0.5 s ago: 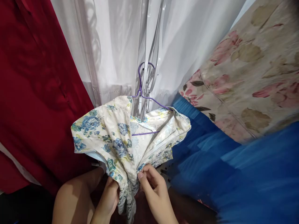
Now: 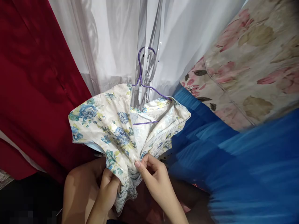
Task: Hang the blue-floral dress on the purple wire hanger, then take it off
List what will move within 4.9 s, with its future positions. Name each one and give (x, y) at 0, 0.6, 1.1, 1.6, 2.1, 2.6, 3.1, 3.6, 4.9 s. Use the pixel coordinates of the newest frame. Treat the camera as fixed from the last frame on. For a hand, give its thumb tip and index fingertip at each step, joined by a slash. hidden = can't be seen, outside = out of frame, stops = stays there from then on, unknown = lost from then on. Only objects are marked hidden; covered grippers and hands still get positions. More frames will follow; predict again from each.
white dress with blue floral print: (127, 146) (125, 138) (126, 138) (125, 138) (124, 134) (127, 134) (124, 136) (128, 130) (139, 154)
left hand: (123, 169)/(120, 165) (114, 167)/(110, 155) (118, 170)/(114, 157) (114, 168)/(110, 158) (103, 165)/(98, 163) (133, 165)/(134, 167) (129, 163)/(130, 163) (132, 165)/(133, 167) unknown
right hand: (137, 163)/(143, 172) (130, 163)/(136, 172) (140, 162)/(146, 180) (137, 162)/(143, 175) (136, 160)/(135, 170) (136, 160)/(134, 172) (133, 159)/(129, 170) (149, 92)/(145, 108) (140, 161)/(142, 172)

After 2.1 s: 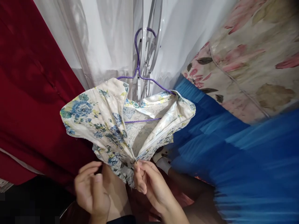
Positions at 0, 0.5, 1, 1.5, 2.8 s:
white dress with blue floral print: (124, 134) (127, 133) (124, 136) (128, 130) (141, 154)
left hand: (102, 170)/(96, 167) (136, 166)/(137, 168) (131, 163)/(132, 163) (135, 166)/(136, 168) unknown
right hand: (138, 161)/(138, 172) (138, 161)/(136, 174) (135, 160)/(131, 172) (151, 85)/(146, 104) (143, 161)/(146, 173)

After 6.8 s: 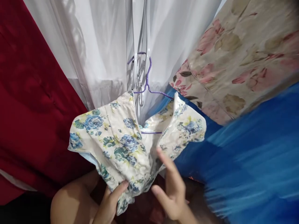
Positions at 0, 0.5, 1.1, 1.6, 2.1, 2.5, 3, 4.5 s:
white dress with blue floral print: (133, 149) (132, 148) (146, 138) (138, 141) (148, 143) (145, 130) (161, 152) (129, 152)
left hand: (128, 176)/(123, 162) (126, 174)/(119, 165) (144, 172)/(148, 176) (145, 186)/(149, 189) (143, 104)/(144, 106) (94, 119)/(96, 121) (145, 148)/(146, 153) (114, 111)/(113, 110)
right hand: (156, 183)/(162, 159) (142, 167)/(141, 177) (149, 164)/(148, 174) (158, 104)/(153, 110) (150, 118)/(152, 127) (149, 141)/(152, 148) (169, 152)/(170, 157) (152, 128)/(150, 132)

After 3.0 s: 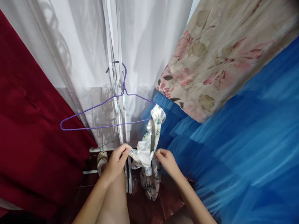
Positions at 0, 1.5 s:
white dress with blue floral print: (147, 152) (112, 154)
left hand: (130, 149)/(131, 154) (95, 115)/(94, 115)
right hand: (156, 152)/(157, 157) (136, 130)/(134, 134)

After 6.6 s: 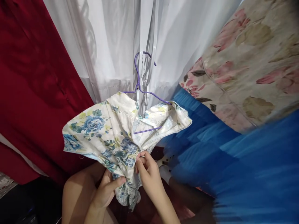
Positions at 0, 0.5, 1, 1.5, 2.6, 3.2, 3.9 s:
white dress with blue floral print: (126, 143) (126, 134) (129, 139) (128, 146) (134, 133) (146, 181) (140, 161)
left hand: (123, 177)/(122, 163) (130, 167)/(131, 164) (133, 172)/(133, 176) (127, 102)/(128, 104) (85, 116)/(87, 118) (160, 151)/(157, 149) (112, 144)/(112, 146)
right hand: (137, 157)/(136, 160) (134, 169)/(136, 178) (138, 110)/(137, 115) (138, 115)/(142, 122) (130, 140)/(138, 152) (156, 165)/(152, 169) (158, 108)/(156, 112)

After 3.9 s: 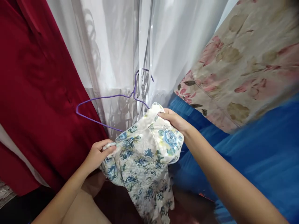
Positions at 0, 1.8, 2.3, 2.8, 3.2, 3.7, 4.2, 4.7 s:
white dress with blue floral print: (143, 162) (88, 180) (134, 146) (136, 153) (138, 149) (141, 144) (140, 142) (147, 152)
purple wire hanger: (131, 106) hidden (161, 97) (149, 108) (150, 105) stops
right hand: (156, 113)/(155, 117) (146, 156)/(149, 124) (182, 131)/(187, 109) (184, 133)/(181, 107) (156, 162)/(153, 166) (143, 169)/(144, 181) (153, 116)/(151, 124) (151, 122)/(156, 129)

